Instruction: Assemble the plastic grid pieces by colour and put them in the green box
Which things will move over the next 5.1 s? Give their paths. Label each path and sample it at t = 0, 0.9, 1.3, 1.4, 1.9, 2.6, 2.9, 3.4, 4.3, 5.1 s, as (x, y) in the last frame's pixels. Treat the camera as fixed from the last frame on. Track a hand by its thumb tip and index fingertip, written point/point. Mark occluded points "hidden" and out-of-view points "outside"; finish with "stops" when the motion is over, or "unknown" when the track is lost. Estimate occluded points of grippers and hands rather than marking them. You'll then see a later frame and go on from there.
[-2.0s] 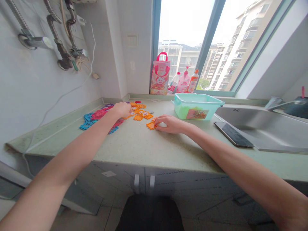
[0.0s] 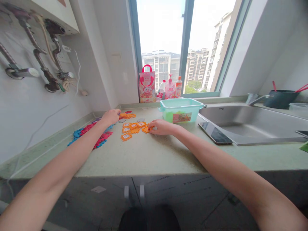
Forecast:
stack of orange grid pieces: (146, 129) (147, 129) (147, 129) (147, 129) (147, 129) (147, 129) (148, 129) (150, 129) (151, 128) (157, 127)
left hand: (118, 116)/(121, 112) (122, 117)/(122, 114) (124, 117)/(121, 114) (123, 117)/(120, 114) (123, 114)/(122, 112) (123, 118)/(127, 114) (123, 119)/(125, 115) (131, 122)/(135, 120) (143, 135)/(144, 125) (137, 130)/(140, 125)
right hand: (151, 131)/(149, 132) (151, 131)/(149, 131) (151, 131)/(150, 131) (151, 131)/(150, 131) (152, 131)/(150, 131) (152, 131)/(149, 131) (152, 131)/(150, 131) (153, 130)/(154, 131) (153, 129)/(151, 128) (163, 129)/(155, 126)

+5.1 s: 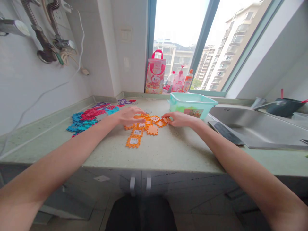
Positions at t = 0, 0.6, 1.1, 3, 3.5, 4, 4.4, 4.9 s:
stack of orange grid pieces: (165, 120) (165, 115) (156, 126) (156, 115) (156, 116) (158, 119) (159, 118) (159, 112)
left hand: (145, 121)/(147, 116) (153, 127)/(156, 124) (144, 115)/(144, 117) (142, 114)/(139, 115) (141, 127)/(139, 121) (144, 124)/(145, 118) (147, 125)/(148, 119) (150, 125)/(151, 116)
right hand: (171, 123)/(162, 119) (165, 118)/(163, 112) (152, 134)/(153, 129) (155, 120)/(154, 114) (155, 118)/(155, 113) (156, 119)/(157, 116) (158, 120)/(157, 116) (158, 116)/(157, 112)

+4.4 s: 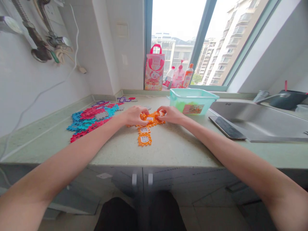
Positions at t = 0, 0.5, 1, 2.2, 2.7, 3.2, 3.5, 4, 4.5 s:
stack of orange grid pieces: (159, 115) (159, 109) (154, 118) (157, 112) (154, 117) (154, 117) (161, 99) (186, 91) (187, 92)
left hand: (147, 122)/(148, 117) (150, 122)/(151, 113) (145, 110)/(145, 110) (146, 109)/(145, 111) (146, 109)/(145, 111) (145, 108)/(144, 111) stops
right hand: (158, 117)/(157, 113) (158, 112)/(157, 109) (153, 123)/(150, 118) (157, 116)/(156, 110) (153, 123)/(149, 117) (153, 123)/(149, 116) (161, 105)/(159, 98) (184, 94)/(185, 90) (184, 95)/(184, 94)

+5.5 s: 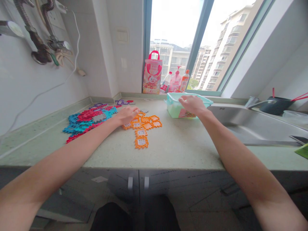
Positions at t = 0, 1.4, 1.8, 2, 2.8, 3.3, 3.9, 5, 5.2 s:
orange grid piece with white centre: (141, 142) (149, 134) (153, 128) (148, 130) (148, 130) (148, 130) (148, 130) hidden hidden
solid orange grid piece: hidden hidden hidden hidden (131, 118) (132, 118) (134, 115) (136, 123) (136, 121)
left hand: (139, 111)/(139, 113) (142, 119)/(143, 117) (142, 111)/(143, 113) (139, 113)/(140, 112) (134, 118)/(132, 115) (130, 122)/(132, 114) (133, 120)/(135, 112) (134, 129)/(133, 124) (134, 127)/(134, 122)
right hand: (181, 100)/(180, 103) (142, 142)/(140, 139) (147, 133)/(145, 129) (151, 124)/(149, 123) (157, 128)/(151, 126) (155, 127)/(153, 126) (157, 121)/(153, 117) stops

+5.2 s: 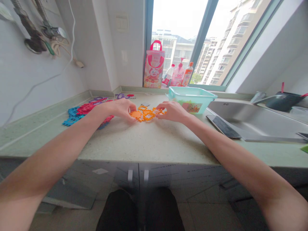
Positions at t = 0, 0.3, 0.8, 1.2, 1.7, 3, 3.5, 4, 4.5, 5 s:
stack of orange grid pieces: (157, 112) (154, 116) (156, 115) (154, 106) (158, 114) (150, 122) (150, 122) (155, 115) (150, 119) (151, 119)
solid orange grid piece: (136, 116) (142, 113) (145, 118) (150, 124) (149, 121) hidden hidden hidden hidden hidden
left hand: (134, 121)/(134, 116) (142, 119)/(141, 115) (145, 124)/(141, 121) (146, 129)/(149, 123) (145, 129)/(150, 117) (141, 124)/(143, 120) (141, 120)/(141, 118) (143, 121)/(146, 119) (139, 115)/(140, 114) (141, 112)/(141, 109)
right hand: (157, 115)/(156, 111) (153, 121)/(152, 115) (155, 120)/(153, 113) (157, 110)/(154, 100) (157, 118)/(152, 112) (150, 128)/(146, 121) (151, 128)/(147, 121) (154, 121)/(153, 114) (152, 125)/(148, 117) (152, 125)/(148, 118)

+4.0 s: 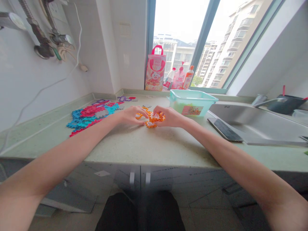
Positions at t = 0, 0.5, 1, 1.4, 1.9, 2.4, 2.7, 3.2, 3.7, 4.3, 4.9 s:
stack of orange grid pieces: (157, 117) (152, 121) (152, 122) (153, 122) (153, 122) (188, 89) (191, 93) (188, 95) (187, 97) hidden hidden
hollow orange grid frame: hidden hidden (137, 117) (137, 117) (137, 117) (137, 117) (137, 117) (137, 117) (137, 117) (137, 117) (146, 119)
left hand: (145, 124)/(148, 121) (141, 118)/(142, 117) (143, 115)/(143, 111) (142, 114)/(142, 112) (142, 114)/(142, 112) (142, 114)/(141, 112) (142, 114)/(141, 112) (142, 114)/(141, 113) (142, 114)/(141, 112) (134, 111)/(139, 111) (144, 116)/(148, 112)
right hand: (156, 123)/(155, 116) (153, 127)/(150, 120) (154, 128)/(150, 120) (154, 127)/(150, 120) (154, 127)/(150, 121) (183, 93)/(184, 85) (187, 95)/(190, 92) (188, 97)/(188, 95) (186, 96)/(186, 98) (186, 95)/(187, 100) (159, 115)/(155, 109)

